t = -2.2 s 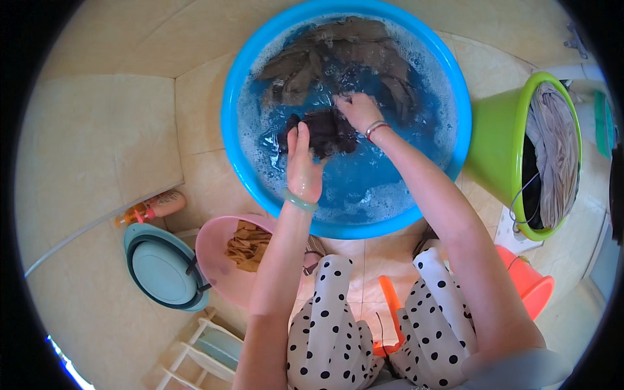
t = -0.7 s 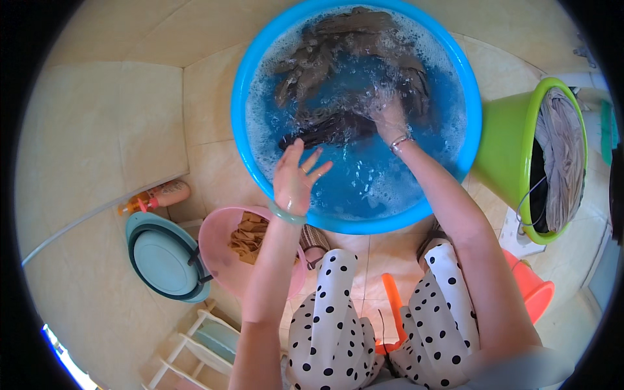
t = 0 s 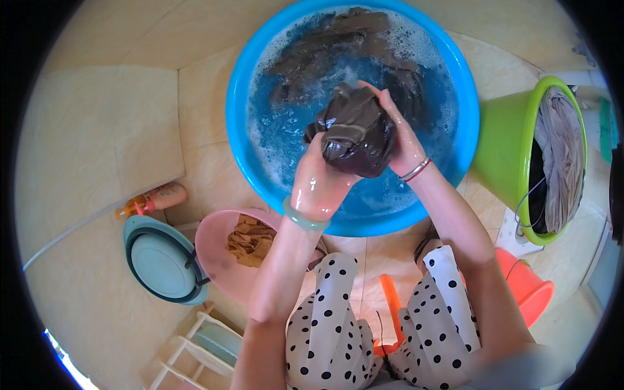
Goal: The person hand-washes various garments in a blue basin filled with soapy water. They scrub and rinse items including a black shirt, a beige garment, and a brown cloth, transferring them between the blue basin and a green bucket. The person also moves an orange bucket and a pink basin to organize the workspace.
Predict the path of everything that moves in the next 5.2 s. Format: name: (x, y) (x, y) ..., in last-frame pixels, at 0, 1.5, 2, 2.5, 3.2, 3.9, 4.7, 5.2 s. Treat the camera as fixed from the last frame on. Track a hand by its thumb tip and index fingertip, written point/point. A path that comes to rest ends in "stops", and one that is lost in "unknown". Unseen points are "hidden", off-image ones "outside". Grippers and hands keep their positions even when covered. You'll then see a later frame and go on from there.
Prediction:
small dark garment: (355, 130) (356, 152) (251, 235) (244, 230) stops
gray-brown garment: (341, 47) (341, 47) (341, 47) (341, 47) (353, 82) (337, 88) (344, 119) (328, 114)
left hand: (326, 122)/(352, 113) (367, 204)/(372, 203) (216, 232)/(214, 214) (250, 220)/(240, 199) (318, 64)/(362, 61) (322, 100)/(337, 91) (301, 101)/(339, 99) (295, 81)/(330, 73)
right hand: (376, 93)/(364, 90) (334, 136)/(334, 153) (265, 245)/(245, 222) (366, 78)/(363, 46) (352, 155)/(335, 139) (344, 104)/(350, 108) (332, 116)/(338, 105) (293, 205)/(294, 186)

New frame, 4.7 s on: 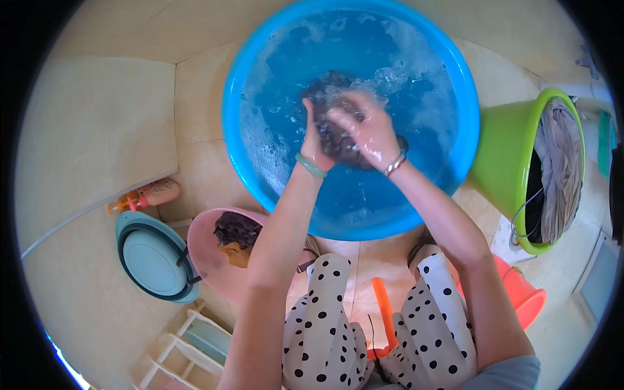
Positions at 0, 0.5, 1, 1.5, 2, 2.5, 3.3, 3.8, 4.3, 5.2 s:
gray-brown garment: (339, 122) (325, 116) (333, 136) (346, 108) (313, 99) (330, 101) (324, 129) (347, 128) (385, 129) (336, 116)
left hand: (297, 103)/(335, 101) (291, 82)/(328, 75) (293, 109)/(308, 99) (259, 116)/(252, 94) (201, 77)/(242, 64) (254, 112)/(245, 83) (273, 101)/(301, 81) (405, 227)/(390, 165) (355, 162)/(345, 146) (322, 147)/(328, 116)
right hand: (328, 119)/(334, 108) (286, 210)/(288, 190) (354, 103)/(361, 105) (417, 65)/(419, 66) (393, 83)/(401, 72) (442, 73)/(417, 57) (341, 128)/(348, 117) (377, 140)/(366, 112) (410, 119)/(385, 100) (371, 124)/(388, 96)

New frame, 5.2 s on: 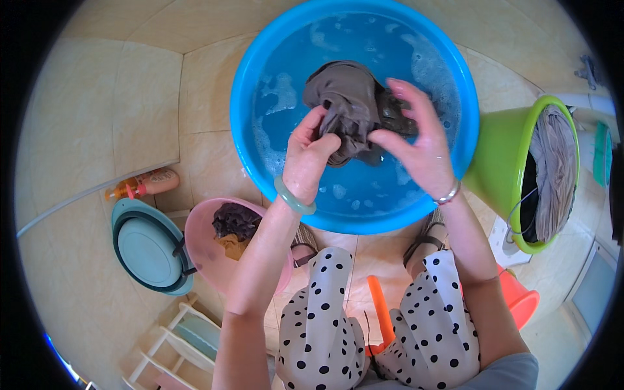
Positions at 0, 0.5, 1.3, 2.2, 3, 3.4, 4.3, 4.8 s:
gray-brown garment: (351, 109) (379, 109) (356, 108) (362, 148) (379, 154) (385, 151) (342, 118) (352, 98)
left hand: (337, 137)/(343, 109) (275, 125)/(283, 106) (411, 166)/(405, 128) (334, 102)/(350, 91) (368, 112)/(365, 109) (327, 93)/(338, 96) (249, 79)/(245, 62) (312, 151)/(318, 135)
right hand: (385, 119)/(401, 95) (463, 101)/(458, 102) (358, 129)/(358, 94) (419, 148)/(403, 141) (373, 137)/(363, 109) (461, 129)/(429, 100) (404, 81)/(415, 73) (366, 174)/(367, 147)

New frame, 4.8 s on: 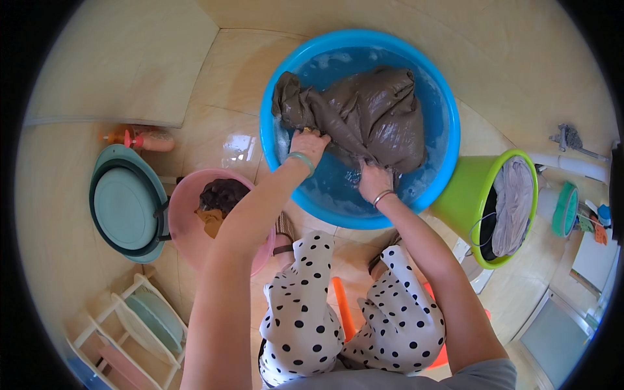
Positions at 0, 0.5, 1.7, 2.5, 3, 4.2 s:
gray-brown garment: (363, 117) (362, 130) (468, 183) (377, 142) (364, 127) (406, 128)
left hand: (317, 151)/(325, 139) (316, 158)/(319, 154) (556, 26)/(530, 42) (375, 113)/(374, 104) (350, 142)/(363, 128) (409, 55)/(388, 53)
right hand: (356, 182)/(362, 160) (394, 166)/(394, 148) unknown

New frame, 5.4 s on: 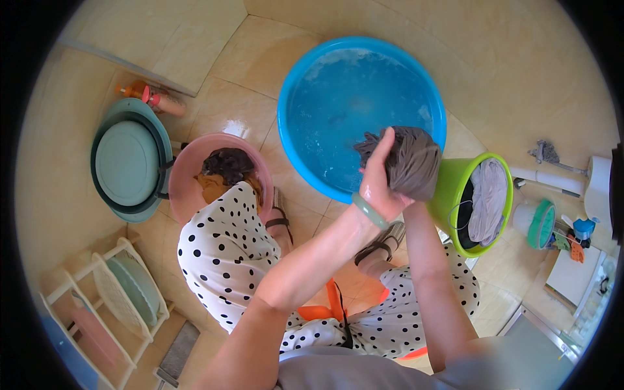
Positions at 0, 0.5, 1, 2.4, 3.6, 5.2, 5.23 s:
gray-brown garment: (405, 161) (396, 160) (401, 140) (403, 127) (427, 132) (409, 133) (413, 137)
left hand: (392, 133)/(421, 140) (377, 170)/(401, 170) (388, 136)/(415, 143) (405, 123)/(394, 96) (429, 104)/(438, 130) (427, 136)/(421, 134) (429, 140)/(424, 139)
right hand: (391, 161)/(383, 161) (402, 123)/(400, 104) (397, 172)/(387, 160) (398, 86)/(404, 82) (472, 82)/(448, 76) (427, 114)/(406, 107) (427, 115)/(405, 107)

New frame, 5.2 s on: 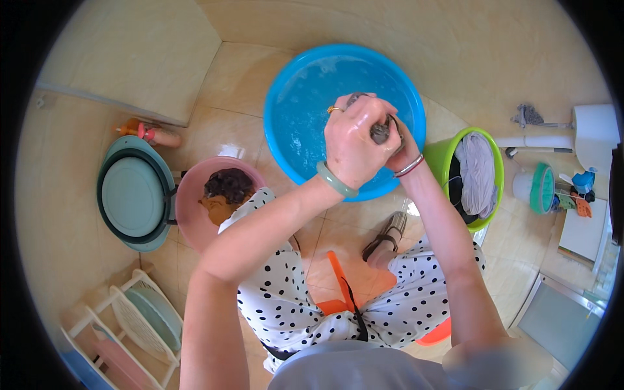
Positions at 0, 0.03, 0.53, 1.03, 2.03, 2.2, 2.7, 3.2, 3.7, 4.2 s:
gray-brown garment: (375, 125) (379, 127) (377, 124) (358, 125) (200, 235) (199, 235) (216, 221) (230, 208) (247, 187) (281, 150)
left hand: (390, 124)/(381, 123) (392, 127)/(385, 127) (405, 173)/(406, 169) (344, 101)/(336, 106) (181, 226)/(181, 223) (186, 229)/(193, 227) (197, 220)/(199, 212) (262, 228)/(268, 217) (338, 89)/(315, 93) (339, 120)/(351, 136)
right hand: (391, 105)/(370, 103) (390, 106)/(369, 103) (360, 101)/(372, 112) (384, 98)/(361, 114) (227, 208)/(232, 200) (219, 214)/(223, 207) (224, 174)/(229, 169) (343, 144)/(338, 144) (431, 117)/(404, 116) (452, 131)/(408, 132)

